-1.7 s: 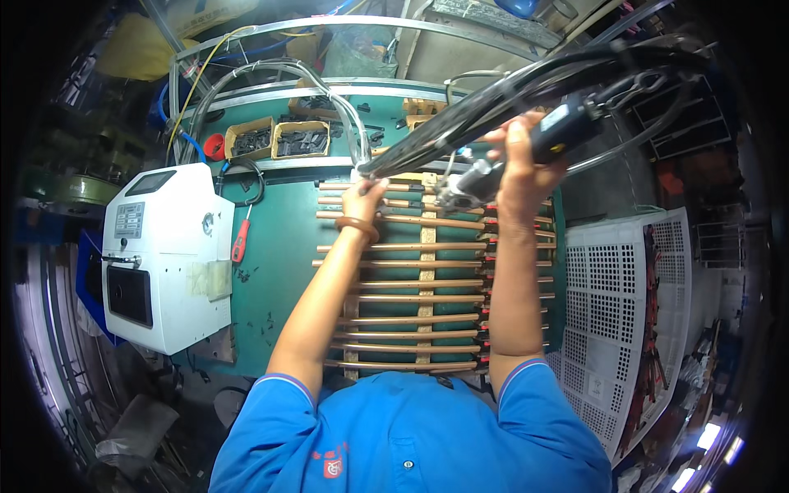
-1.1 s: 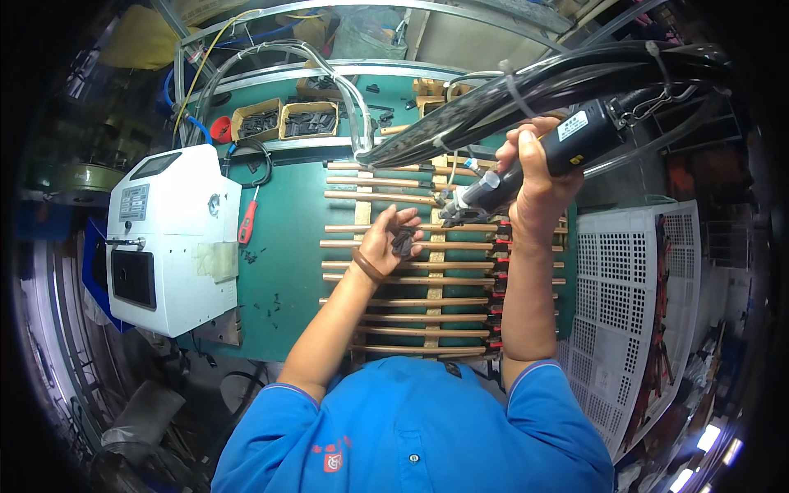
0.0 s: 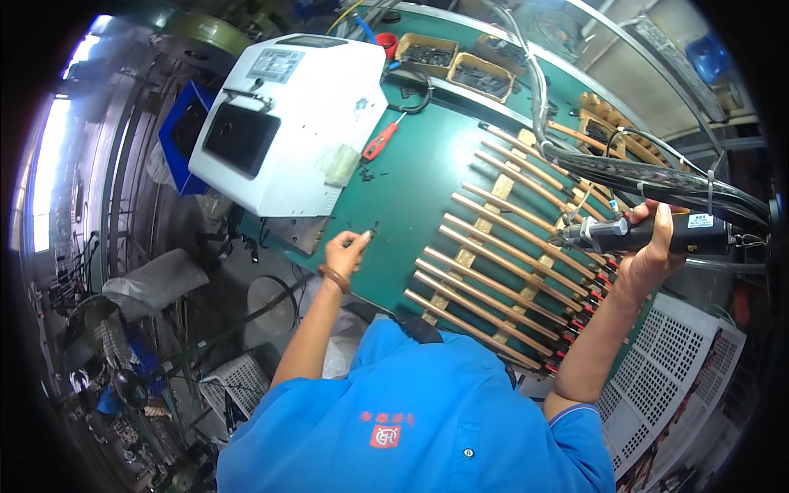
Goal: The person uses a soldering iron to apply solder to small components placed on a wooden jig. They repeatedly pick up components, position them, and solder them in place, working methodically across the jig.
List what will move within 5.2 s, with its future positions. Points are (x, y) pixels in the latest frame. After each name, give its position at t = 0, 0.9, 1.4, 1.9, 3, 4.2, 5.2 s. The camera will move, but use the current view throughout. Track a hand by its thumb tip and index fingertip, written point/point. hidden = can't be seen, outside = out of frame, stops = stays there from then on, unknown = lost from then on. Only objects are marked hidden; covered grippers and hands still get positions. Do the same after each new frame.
black electric screwdriver: (653, 233) (640, 247) (652, 270) (651, 271) (672, 281) (659, 257) (665, 210)
handful of small black plastic clips: (348, 244) (379, 219) (489, 267) (495, 269) (481, 250) hidden hidden
left hand: (367, 236)/(363, 244) (399, 214)/(398, 217) (512, 258)/(519, 251) (518, 255)/(519, 255) (482, 218)/(504, 232) (537, 201)/(540, 193) (545, 203)/(551, 199)
right hand: (661, 206)/(666, 202) (645, 218)/(658, 208) (652, 239)/(666, 226) (650, 245)/(663, 228) (677, 251)/(689, 246) (686, 226)/(702, 227) (661, 187)/(673, 182)

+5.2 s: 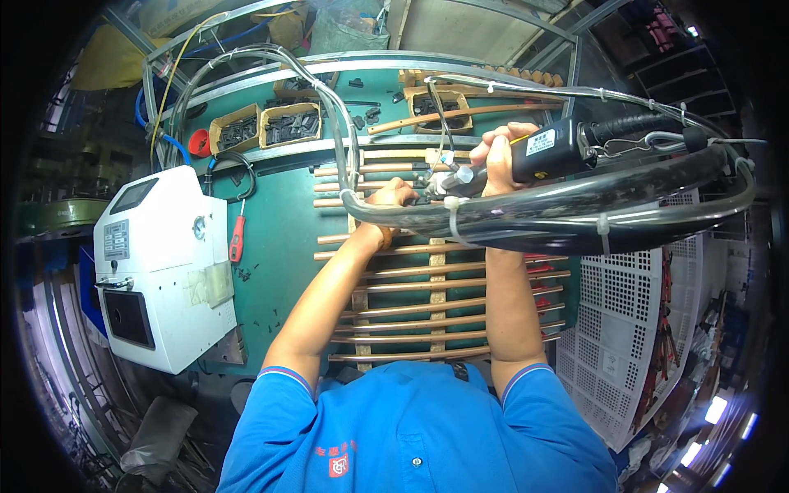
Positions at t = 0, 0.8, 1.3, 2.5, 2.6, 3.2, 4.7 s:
black electric screwdriver: (518, 161) (489, 168) (480, 150) (513, 225) (514, 225) (504, 206) (482, 207)
left hand: (412, 205)/(415, 198) (414, 207)/(416, 198) (408, 200)/(407, 189) (415, 234)/(415, 226) (416, 233)/(415, 225) (420, 235)/(419, 227) (425, 228)/(420, 218)
right hand: (499, 140)/(513, 124) (469, 160)/(483, 142) (457, 140)/(472, 127) (516, 181)/(541, 167) (515, 183)/(539, 171) (487, 192)/(520, 161) (463, 200)/(481, 191)

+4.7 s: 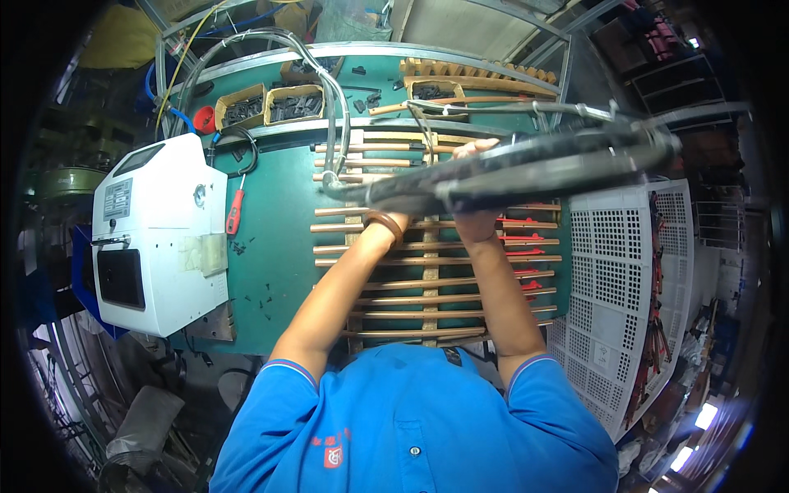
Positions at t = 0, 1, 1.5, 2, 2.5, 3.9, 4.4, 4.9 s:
black electric screwdriver: (475, 173) (550, 200) (542, 203) (522, 211) (507, 207) hidden (499, 189) (469, 209)
left hand: (418, 207)/(415, 198) (406, 232)/(409, 230) (399, 226)/(406, 220) (408, 231)/(406, 222) (411, 228)/(409, 222) (406, 235)/(405, 223) (417, 213)/(422, 195) (410, 225)/(406, 218)
right hand: (457, 166)/(474, 157) (531, 175)/(545, 166) (524, 176)/(541, 164) (508, 181)/(530, 166) (492, 172)/(526, 157) (469, 193)/(490, 187) (492, 208)/(479, 193) (448, 185)/(460, 185)

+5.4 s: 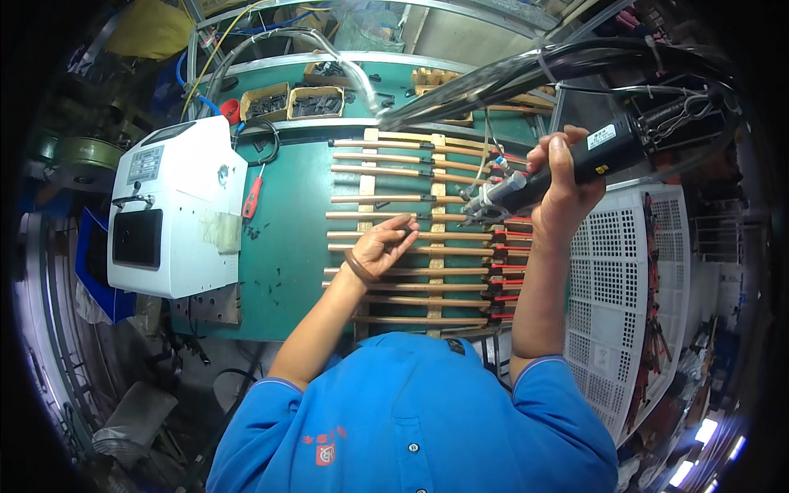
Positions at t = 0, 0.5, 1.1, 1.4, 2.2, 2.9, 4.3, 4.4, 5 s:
black electric screwdriver: (561, 170) (544, 199) (540, 198) (537, 198) (524, 196) (510, 208) hidden hidden (542, 201)
left hand: (401, 227)/(410, 215) (415, 237)/(418, 233) (408, 302)/(420, 297) (415, 348)/(434, 341) (414, 240)/(414, 230) (420, 241)/(422, 235) (417, 240)/(420, 222) (418, 237)/(420, 220) (404, 225)/(404, 219)
right hand: (554, 140)/(564, 128) (529, 176)/(539, 163) (523, 178)/(536, 162) (523, 176)/(537, 162) (509, 177)/(523, 164) (484, 187)/(512, 169) (459, 212)/(475, 199) (455, 210)/(467, 202) (529, 179)/(545, 162)

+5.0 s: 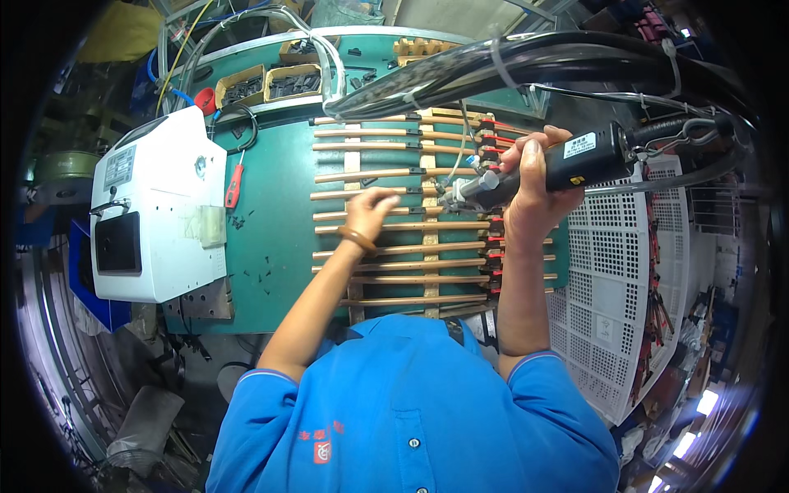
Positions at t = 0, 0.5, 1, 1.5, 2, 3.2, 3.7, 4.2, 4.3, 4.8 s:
black electric screwdriver: (545, 170) (540, 185) (544, 197) (534, 200) (537, 195) (521, 194) (505, 199) (501, 198) (504, 195) (508, 213)
left hand: (394, 201)/(394, 195) (379, 222)/(394, 227) (404, 241)/(406, 230) (404, 243)/(407, 228) (408, 339)/(416, 332) (412, 230)/(413, 222) (412, 231)/(411, 225) (414, 232)/(412, 224) (414, 232)/(412, 223) (325, 251)/(314, 243)
right hand: (529, 146)/(547, 128) (524, 162)/(543, 146) (528, 172)/(540, 156) (514, 177)/(532, 160) (517, 174)/(533, 158) (501, 174)/(520, 158) (479, 179)/(507, 163) (489, 178)/(503, 166) (489, 177)/(506, 164) (504, 184)/(519, 170)

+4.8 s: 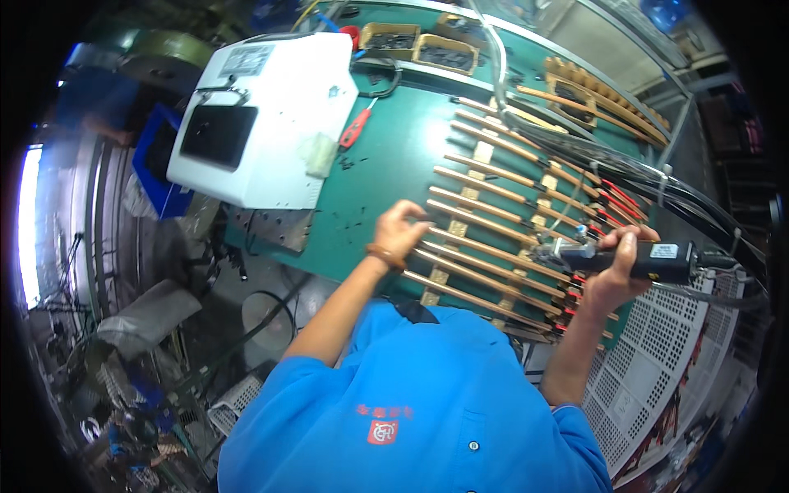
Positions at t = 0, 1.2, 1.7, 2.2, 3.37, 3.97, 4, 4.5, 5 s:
black electric screwdriver: (619, 259) (646, 278) (640, 280) (641, 282) (652, 262) (630, 255) (630, 255) (626, 252) (607, 253)
small black plastic clip: hidden (481, 260) (489, 258) (493, 259) hidden (519, 237) stops
left hand: (424, 225)/(417, 214) (481, 268)/(479, 260) (489, 267)/(488, 259) (488, 265)/(489, 257) (502, 239)/(509, 229) (515, 242)/(516, 235) stops
right hand: (625, 232)/(640, 225) (638, 248)/(656, 232) (634, 249)/(654, 236) (634, 253)/(653, 240) (657, 234)/(669, 232) (628, 230)/(638, 226) (628, 229)/(638, 226) (622, 226)/(637, 223) (603, 231)/(620, 227)

